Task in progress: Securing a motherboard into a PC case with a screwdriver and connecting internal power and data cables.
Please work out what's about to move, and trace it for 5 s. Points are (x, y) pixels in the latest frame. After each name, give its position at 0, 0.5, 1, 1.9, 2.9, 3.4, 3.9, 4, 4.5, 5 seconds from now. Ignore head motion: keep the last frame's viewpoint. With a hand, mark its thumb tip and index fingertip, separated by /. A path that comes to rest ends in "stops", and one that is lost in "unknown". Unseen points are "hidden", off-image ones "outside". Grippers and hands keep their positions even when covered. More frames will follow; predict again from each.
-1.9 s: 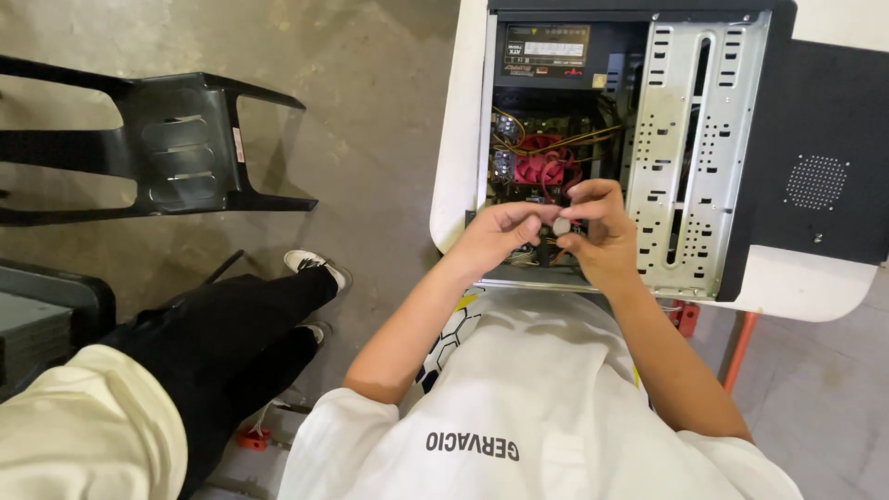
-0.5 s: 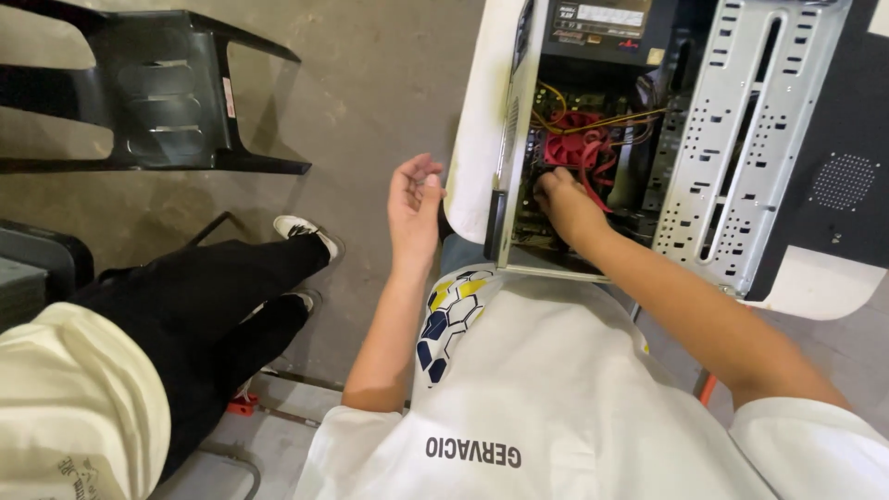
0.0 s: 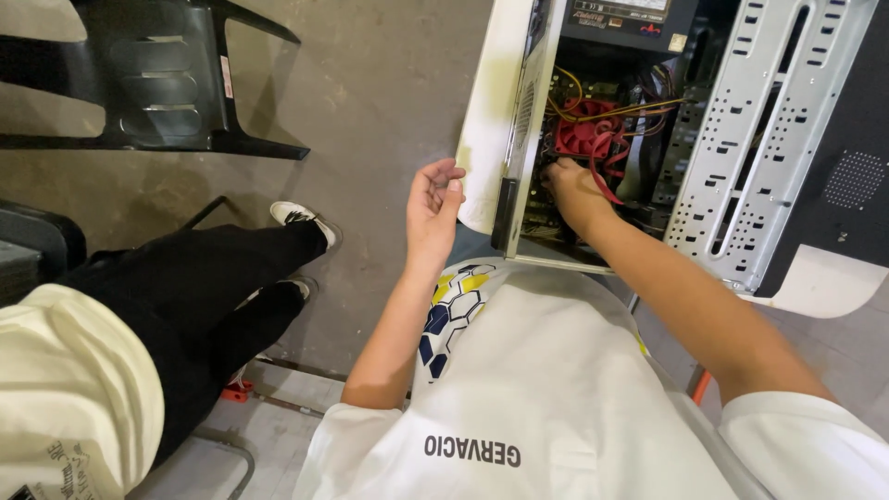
black-handled screwdriver: hidden hidden hidden hidden hidden (771, 151) (765, 163) (760, 171) (782, 251) (769, 292)
open PC case: (681, 128) (681, 128) (681, 128) (681, 128) (642, 140) (637, 138) (656, 149) (655, 150) (657, 142) (655, 135)
left hand: (456, 183)/(449, 162) (450, 189)/(443, 169) (452, 187)/(449, 170) (465, 182)/(463, 165) (559, 172)/(559, 148) (548, 148)/(529, 110) (552, 153)/(539, 116) (549, 154)/(536, 113) (537, 141)/(519, 98) (532, 138)/(508, 100)
right hand: (551, 182)/(553, 178) (556, 197)/(554, 182) (563, 211)/(549, 179) (566, 203)/(552, 186) outside (796, 185)/(808, 179) (757, 160)/(775, 160) (759, 163)/(776, 161) (782, 240)/(794, 238) (758, 280)/(768, 278)

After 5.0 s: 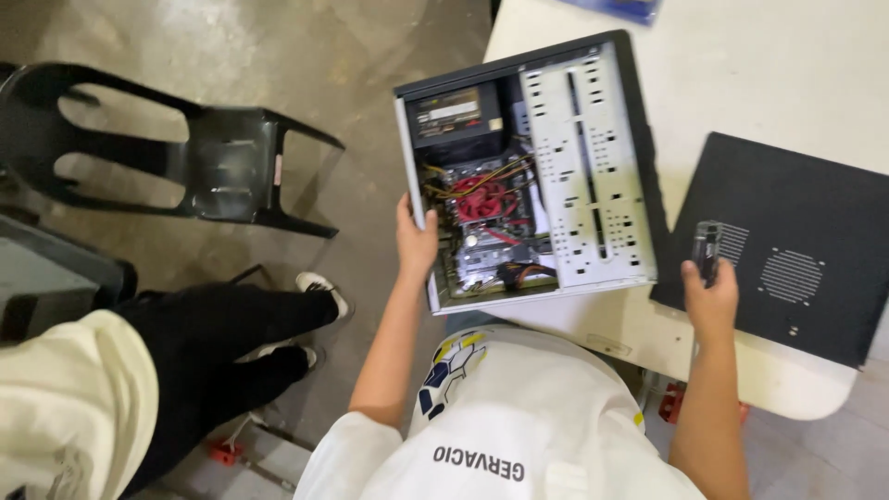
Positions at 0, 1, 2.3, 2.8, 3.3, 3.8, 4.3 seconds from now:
yellow and black power cable: (479, 182) (483, 186) (484, 168) (500, 168) (511, 154) (515, 152) (510, 160)
multicolored power cable with black connectors: hidden (498, 178) (471, 155) (484, 163) (515, 146) stops
left hand: (431, 212)/(406, 192) (446, 237)/(451, 238) (452, 86)/(475, 61) (490, 184)/(493, 148) (471, 176)/(472, 181) (501, 174)/(488, 174) (470, 169)/(468, 170)
right hand: (690, 263)/(703, 259) (705, 246)/(733, 243) (557, 235)/(530, 208) (462, 231)/(464, 223) (479, 241)/(486, 223) (470, 243)/(468, 221) (477, 219)/(473, 209)

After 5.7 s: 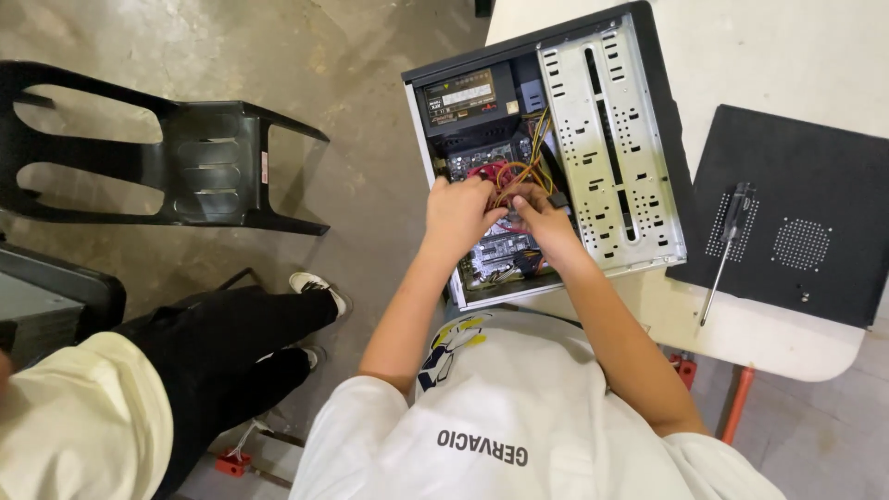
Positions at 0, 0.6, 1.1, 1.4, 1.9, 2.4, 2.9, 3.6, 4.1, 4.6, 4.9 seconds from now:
yellow and black power cable: (529, 167) (531, 164) (531, 167) (530, 165) (537, 155) (517, 144) (534, 135) (531, 142) stops
multicolored power cable with black connectors: (521, 183) (535, 196) (587, 218) (594, 220) (588, 223) (558, 216) stops
left hand: (501, 214)/(487, 200) (530, 231)/(536, 214) (505, 204)/(522, 201) (519, 209)/(519, 194) (529, 181)/(531, 177) (494, 169)/(510, 148) (444, 166)/(438, 115) (435, 211)/(405, 145) (438, 201)/(408, 138) stops
right hand: (516, 198)/(512, 189) (515, 213)/(523, 195) (514, 198)/(516, 201) (518, 200)/(523, 194) (527, 195)/(524, 190) (550, 273)/(541, 250) (476, 157)/(472, 154) (459, 181)/(466, 176) (463, 178)/(470, 177) (457, 172)/(457, 170) (457, 164)/(458, 164)

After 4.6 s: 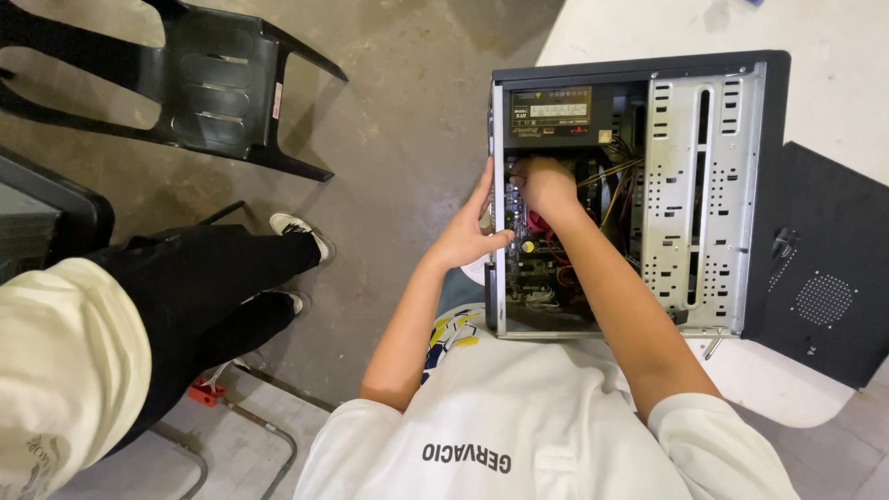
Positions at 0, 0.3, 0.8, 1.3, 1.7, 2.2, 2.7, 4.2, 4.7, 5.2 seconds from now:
yellow and black power cable: (604, 172) (611, 176) (624, 186) (625, 182) (598, 171) (597, 170) (599, 169) (621, 204) stops
multicolored power cable with black connectors: (567, 257) (567, 257) (567, 257) (567, 257) hidden hidden hidden hidden (618, 296) (645, 234)
left hand: (513, 235)/(491, 155) (515, 234)/(491, 155) (530, 191)/(530, 183) (510, 181)/(508, 155) (399, 214)/(389, 197) (391, 228)/(381, 214) (391, 234)/(381, 218) (454, 231)/(455, 215) (633, 273)/(621, 258) (611, 177)/(616, 174)
right hand: (515, 182)/(514, 177) (520, 176)/(519, 174) (545, 181)/(544, 182) (532, 190)/(530, 182) (516, 181)/(517, 183) (513, 178)/(515, 183) (518, 179)/(518, 184) (533, 223)/(527, 192) (833, 414)/(845, 394) (669, 307)/(684, 279)

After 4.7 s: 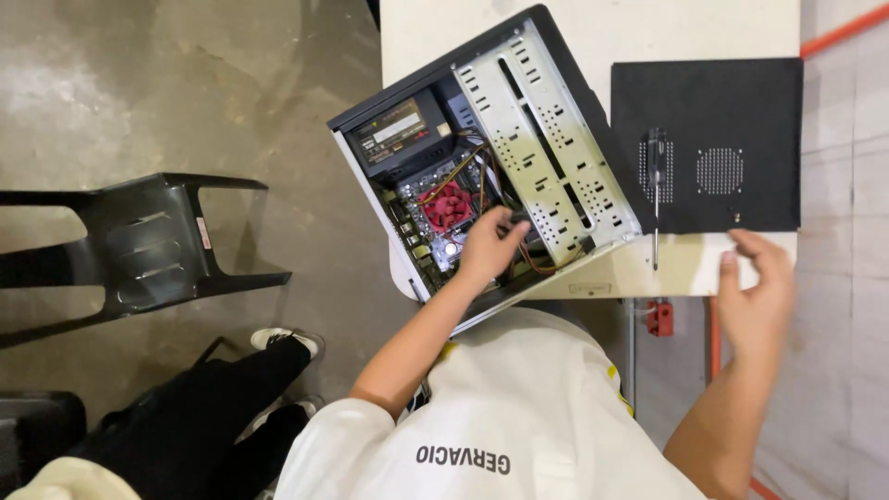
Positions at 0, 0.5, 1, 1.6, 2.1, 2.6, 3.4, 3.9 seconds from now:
multicolored power cable with black connectors: (525, 247) (506, 184) (550, 198) (556, 201) (559, 202) (565, 197) (485, 251) (499, 227)
left hand: (524, 222)/(515, 215) (453, 154)/(458, 150) (498, 256)/(509, 228) (489, 251)/(491, 240) (473, 188)/(475, 177) (490, 177)/(489, 181) (430, 193)/(439, 184) (505, 231)/(502, 224)
right hand: (731, 254)/(730, 233) (557, 234)/(561, 205) (633, 185)/(632, 172) (643, 192)/(637, 183) (640, 196)/(635, 189) (658, 198)/(654, 186) (544, 247)/(547, 236) (577, 218)/(583, 197)

